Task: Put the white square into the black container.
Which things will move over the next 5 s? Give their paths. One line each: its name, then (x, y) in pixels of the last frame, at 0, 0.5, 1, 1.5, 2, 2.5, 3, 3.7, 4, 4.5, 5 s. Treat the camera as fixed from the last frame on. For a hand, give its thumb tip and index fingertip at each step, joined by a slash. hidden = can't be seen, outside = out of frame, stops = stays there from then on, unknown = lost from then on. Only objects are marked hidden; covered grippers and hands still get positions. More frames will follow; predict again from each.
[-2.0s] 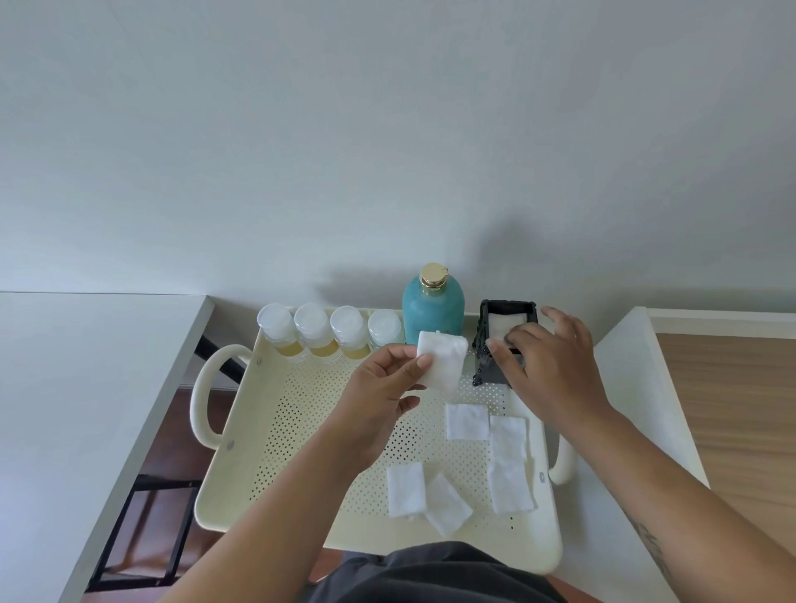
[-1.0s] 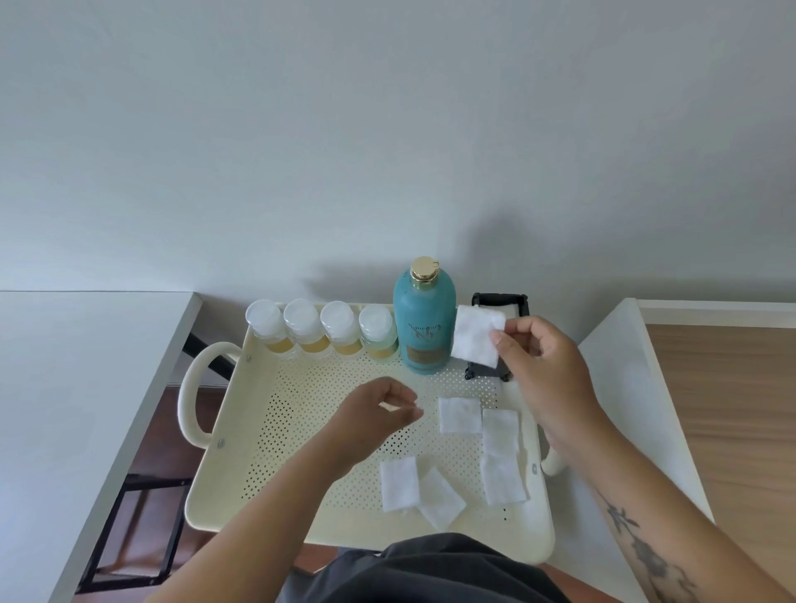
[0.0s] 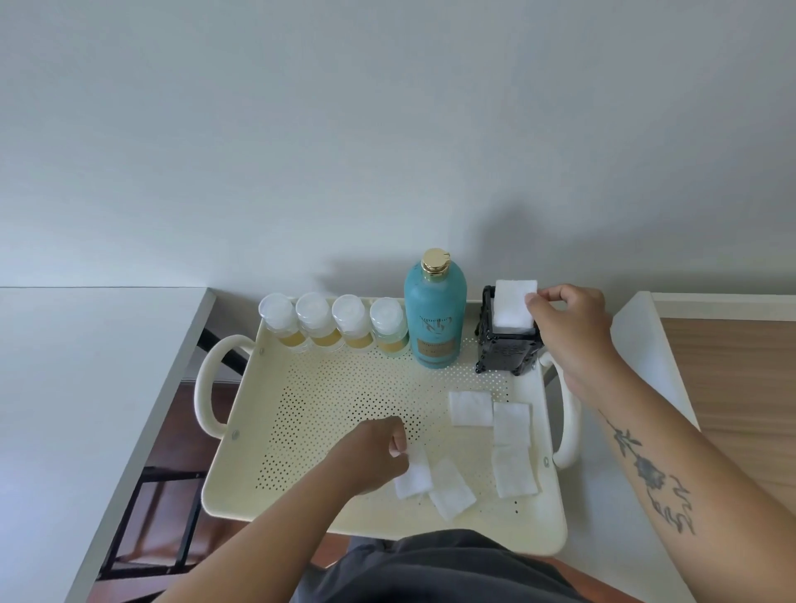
white square cotton pad: (413, 472) (438, 418) (447, 379) (456, 365) (477, 365) (513, 305) (509, 310) (509, 318) (511, 313) (511, 313) hidden
white square cotton pad: (450, 489) (450, 489) (450, 489) (450, 489) (450, 489) (450, 489) (446, 473) (454, 411) (473, 379) (497, 361) (521, 301)
left hand: (403, 455)/(404, 449) (424, 406)/(423, 403) (431, 378)/(429, 380) (439, 363)/(436, 366) (463, 351)/(463, 349) (451, 436)/(447, 422) (441, 454)/(443, 442) (440, 399)/(438, 397) (460, 364)/(463, 361) (481, 358)/(480, 336) (455, 401)/(454, 382)
right hand: (533, 294)/(530, 303) (531, 309)/(532, 300) (498, 332)/(517, 340) (498, 327)/(518, 341) (482, 348)/(483, 350) (531, 291)/(531, 298) (511, 333)/(520, 324) (493, 328)/(513, 344) (511, 342)/(510, 340) (501, 357)/(502, 355) (534, 292)/(533, 297)

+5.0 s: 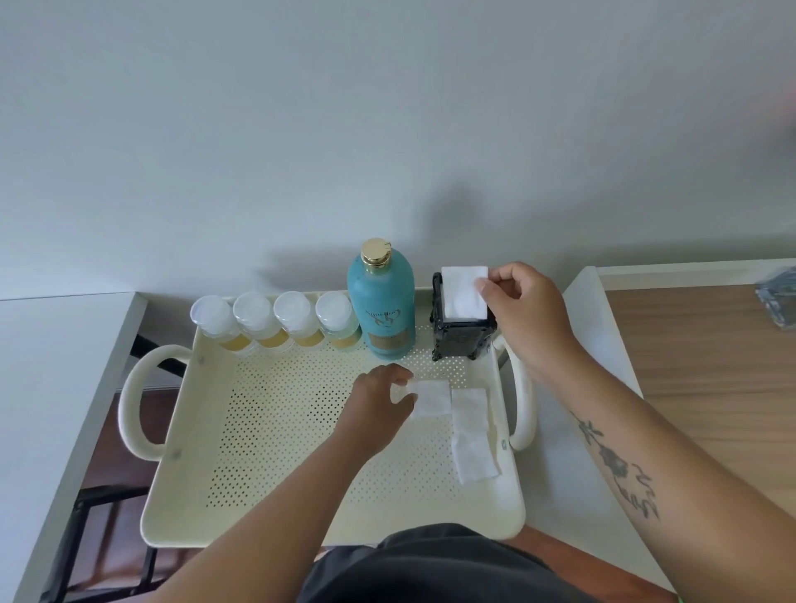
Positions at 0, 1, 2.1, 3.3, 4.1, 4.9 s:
white square cotton pad: (429, 398) (407, 412) (427, 358) (460, 293) (461, 300) (461, 303)
white square cotton pad: (469, 410) (469, 410) (469, 410) (469, 410) (441, 410) (423, 407)
left hand: (412, 393)/(411, 373) (395, 414)/(393, 393) (412, 360)/(415, 358) (439, 430)/(448, 401) (424, 436)/(431, 401) (418, 402)/(408, 380)
right hand: (482, 277)/(482, 281) (454, 309)/(472, 322) (472, 342)/(478, 334) (464, 286)/(483, 277) (465, 321)/(466, 322) (454, 323)/(466, 326)

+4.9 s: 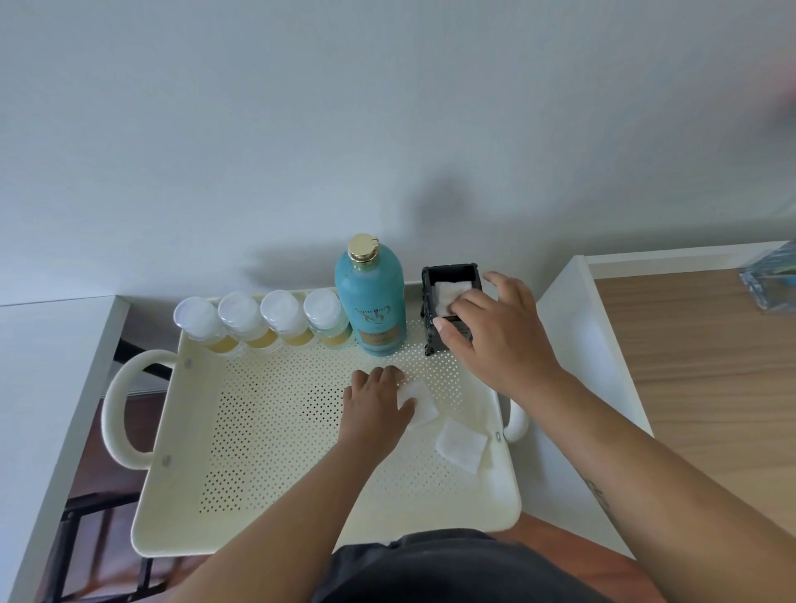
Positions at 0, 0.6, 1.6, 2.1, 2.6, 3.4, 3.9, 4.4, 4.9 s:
white square cotton pad: (417, 403) (421, 372) (447, 284) (451, 290) (452, 298) (450, 297) (455, 286) hidden hidden
white square cotton pad: (461, 444) (461, 444) (461, 444) (461, 444) (469, 445) (422, 374) (420, 326) (444, 286) (442, 284)
left hand: (412, 398)/(401, 376) (411, 366)/(408, 367) (392, 417)/(382, 378) (395, 422)/(381, 384) (461, 435)/(459, 408) (412, 379)/(410, 380) (418, 340)/(419, 340) (378, 384)/(379, 378) (333, 414)/(311, 381)
right hand: (445, 317)/(458, 320) (456, 335)/(451, 322) (459, 276)/(460, 281) (450, 314)/(455, 311) (442, 317)/(456, 320) (467, 317)/(456, 316) (439, 324)/(446, 321) (462, 280)/(470, 283) (450, 308)/(449, 296)

